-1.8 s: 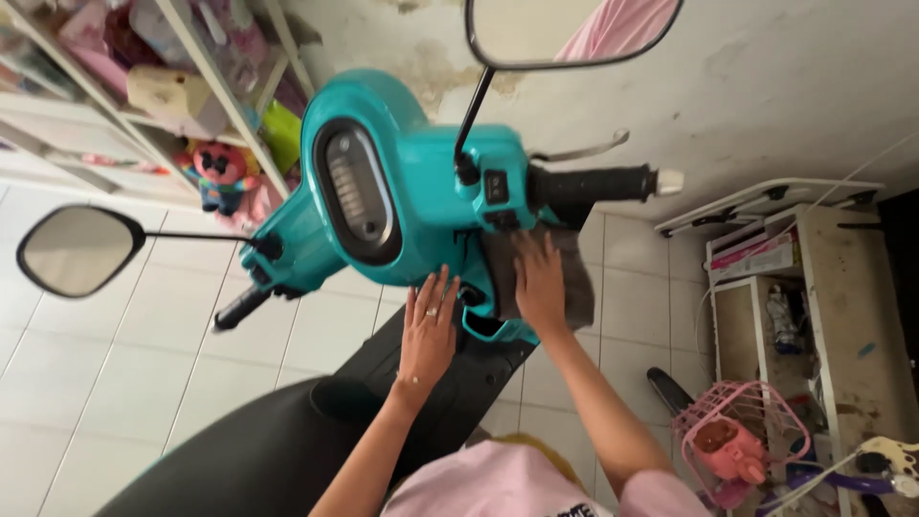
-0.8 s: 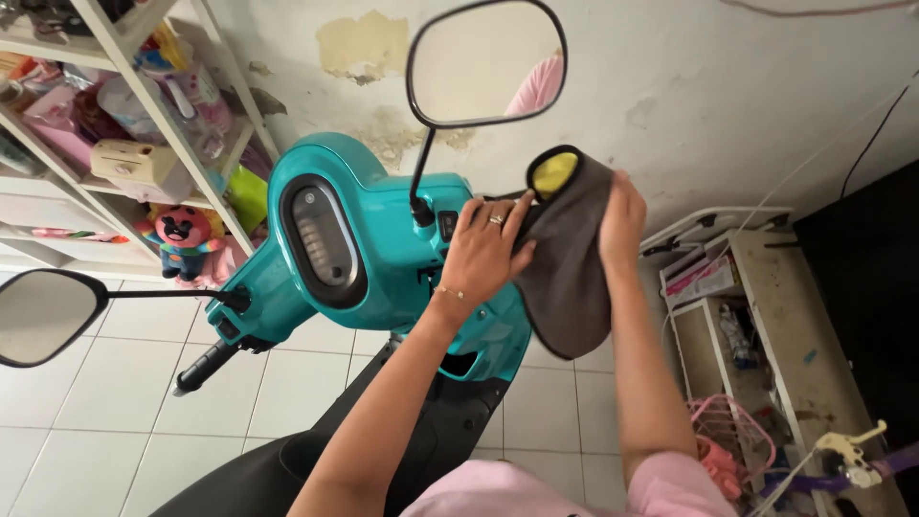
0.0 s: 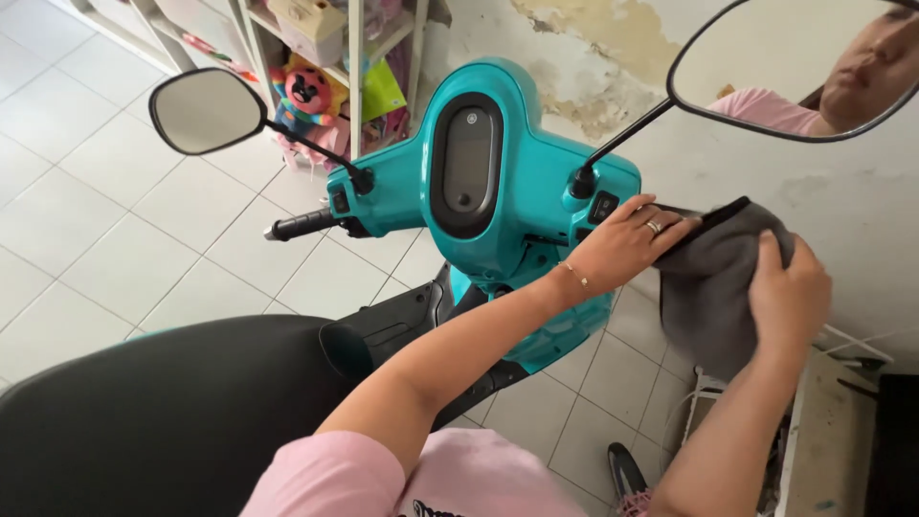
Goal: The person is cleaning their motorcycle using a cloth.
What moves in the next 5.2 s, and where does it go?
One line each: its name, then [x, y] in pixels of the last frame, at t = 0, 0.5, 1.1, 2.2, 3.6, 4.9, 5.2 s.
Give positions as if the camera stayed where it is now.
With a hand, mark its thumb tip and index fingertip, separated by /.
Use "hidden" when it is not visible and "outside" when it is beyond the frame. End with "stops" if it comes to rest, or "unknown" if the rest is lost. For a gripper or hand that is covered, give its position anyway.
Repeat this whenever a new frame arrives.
grey and yellow cleaning cloth: [715, 284] [705, 282] [678, 341] [714, 293] [710, 289] [698, 369] [717, 455]
left hand: [656, 243]/[698, 214] [653, 243]/[700, 216] [668, 237]/[720, 209] [661, 238]/[704, 216] [655, 240]/[702, 212] [658, 256]/[719, 221] [716, 283]/[748, 243]
right hand: [773, 233]/[787, 238] [785, 238]/[778, 245] [770, 363]/[757, 338] [749, 277]/[766, 254] [734, 279]/[760, 252] [777, 385]/[748, 348] [776, 469]/[785, 431]

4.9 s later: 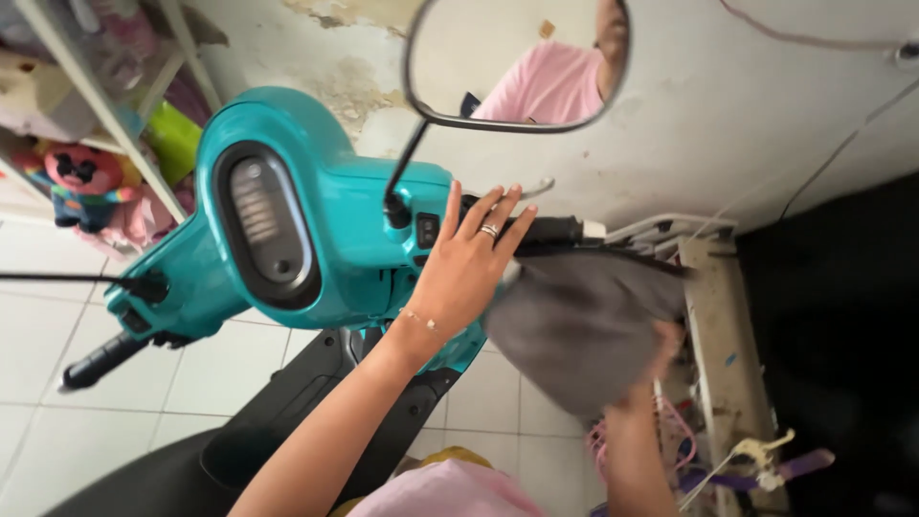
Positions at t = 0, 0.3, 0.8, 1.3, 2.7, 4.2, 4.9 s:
grey and yellow cleaning cloth: [582, 325] [625, 390] [551, 331] [572, 304] [429, 394] [227, 427] [225, 401]
left hand: [493, 256]/[529, 206] [551, 263]/[562, 218] [568, 249]/[574, 206] [570, 254]/[572, 215] [409, 404]/[395, 359] [77, 378]/[84, 352] [69, 388]/[75, 359]
right hand: [645, 315]/[614, 289] [670, 383]/[667, 344] [599, 291]/[607, 254] [593, 267]/[604, 256] [477, 345]/[484, 320] [243, 416]/[250, 388] [234, 392]/[251, 356]

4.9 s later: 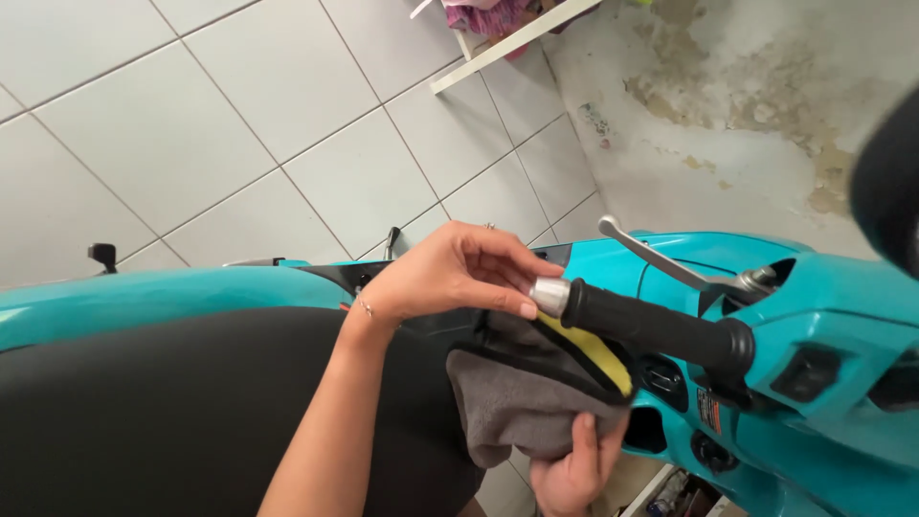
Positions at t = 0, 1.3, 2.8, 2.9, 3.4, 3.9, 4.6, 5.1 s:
grey and yellow cleaning cloth: [534, 388] [516, 353] outside outside outside outside outside outside
left hand: [527, 310]/[556, 273] [526, 293]/[539, 271] outside outside outside outside outside outside
right hand: [586, 418]/[607, 374] [541, 373]/[558, 338] outside outside outside outside outside outside

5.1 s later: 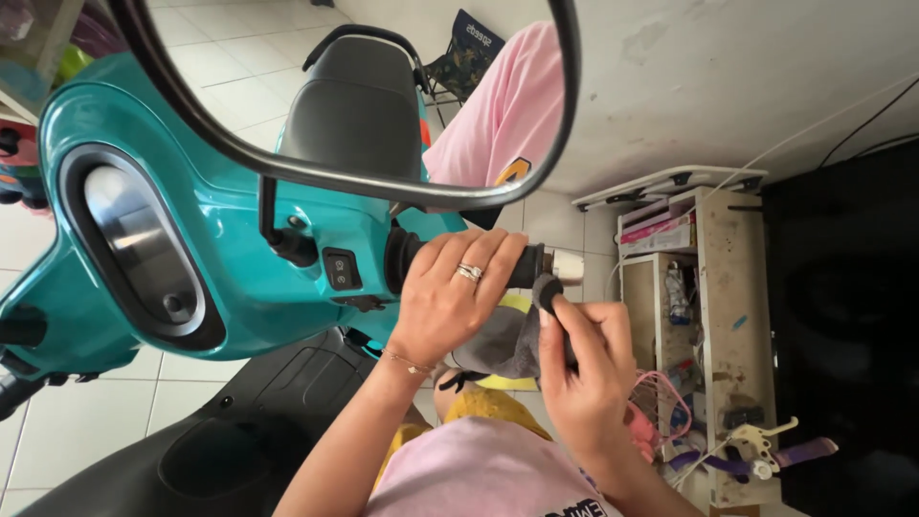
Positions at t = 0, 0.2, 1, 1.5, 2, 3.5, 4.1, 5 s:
grey and yellow cleaning cloth: [510, 339] [548, 345] [523, 220] [535, 219] [537, 239] [532, 339] [526, 338] outside
left hand: [499, 266]/[517, 229] [501, 270]/[521, 229] [512, 287]/[518, 246] [511, 290]/[517, 249] [512, 288]/[518, 250] [519, 289]/[525, 251] [514, 286]/[526, 249] outside
right hand: [552, 314]/[560, 293] [603, 304]/[614, 291] [566, 246]/[563, 245] [554, 248]/[576, 217] [556, 250]/[580, 221] [548, 312]/[594, 314] [538, 303]/[581, 310] outside

